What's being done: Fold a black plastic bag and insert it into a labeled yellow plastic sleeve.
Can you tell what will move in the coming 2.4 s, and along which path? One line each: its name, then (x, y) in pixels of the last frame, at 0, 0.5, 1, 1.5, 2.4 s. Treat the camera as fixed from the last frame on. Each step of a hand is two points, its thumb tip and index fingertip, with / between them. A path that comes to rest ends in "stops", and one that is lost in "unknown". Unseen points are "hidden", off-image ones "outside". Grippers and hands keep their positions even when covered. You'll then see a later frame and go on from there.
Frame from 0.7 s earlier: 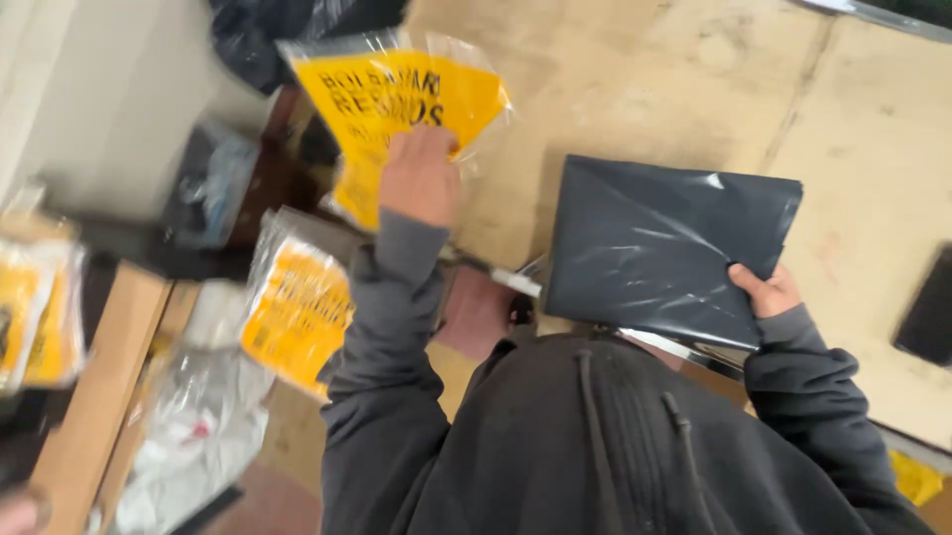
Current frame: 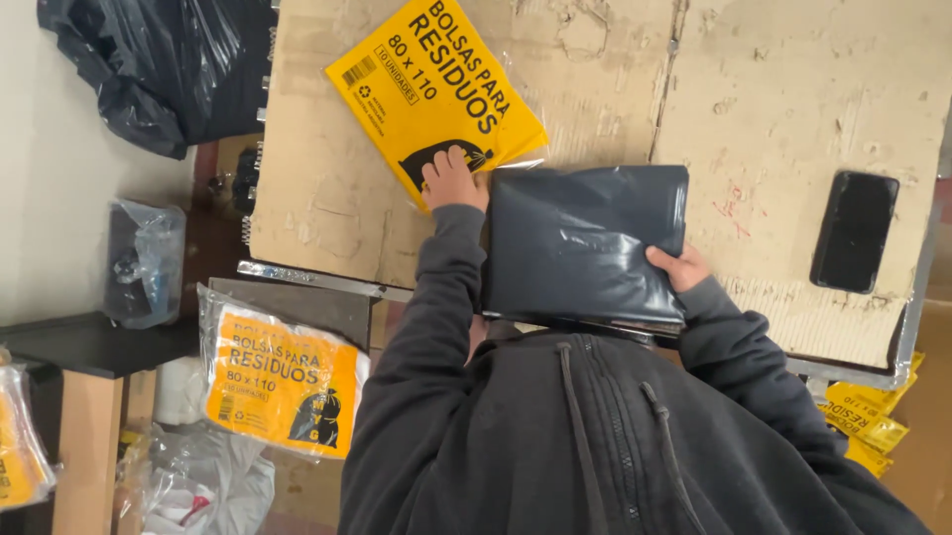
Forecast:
yellow labeled plastic sleeve: (434, 98) (433, 90) (422, 97) (511, 216) outside
folded black plastic bag: (586, 245) (511, 239) (485, 239) (506, 299) outside
left hand: (480, 179)/(456, 155) (407, 205)/(399, 195) (397, 224)/(394, 193) (445, 319)/(458, 311) (708, 298)/(715, 294)
right hand: (650, 249)/(644, 237) (581, 310)/(566, 313) (533, 154)/(538, 154) (583, 310)/(589, 306) outside

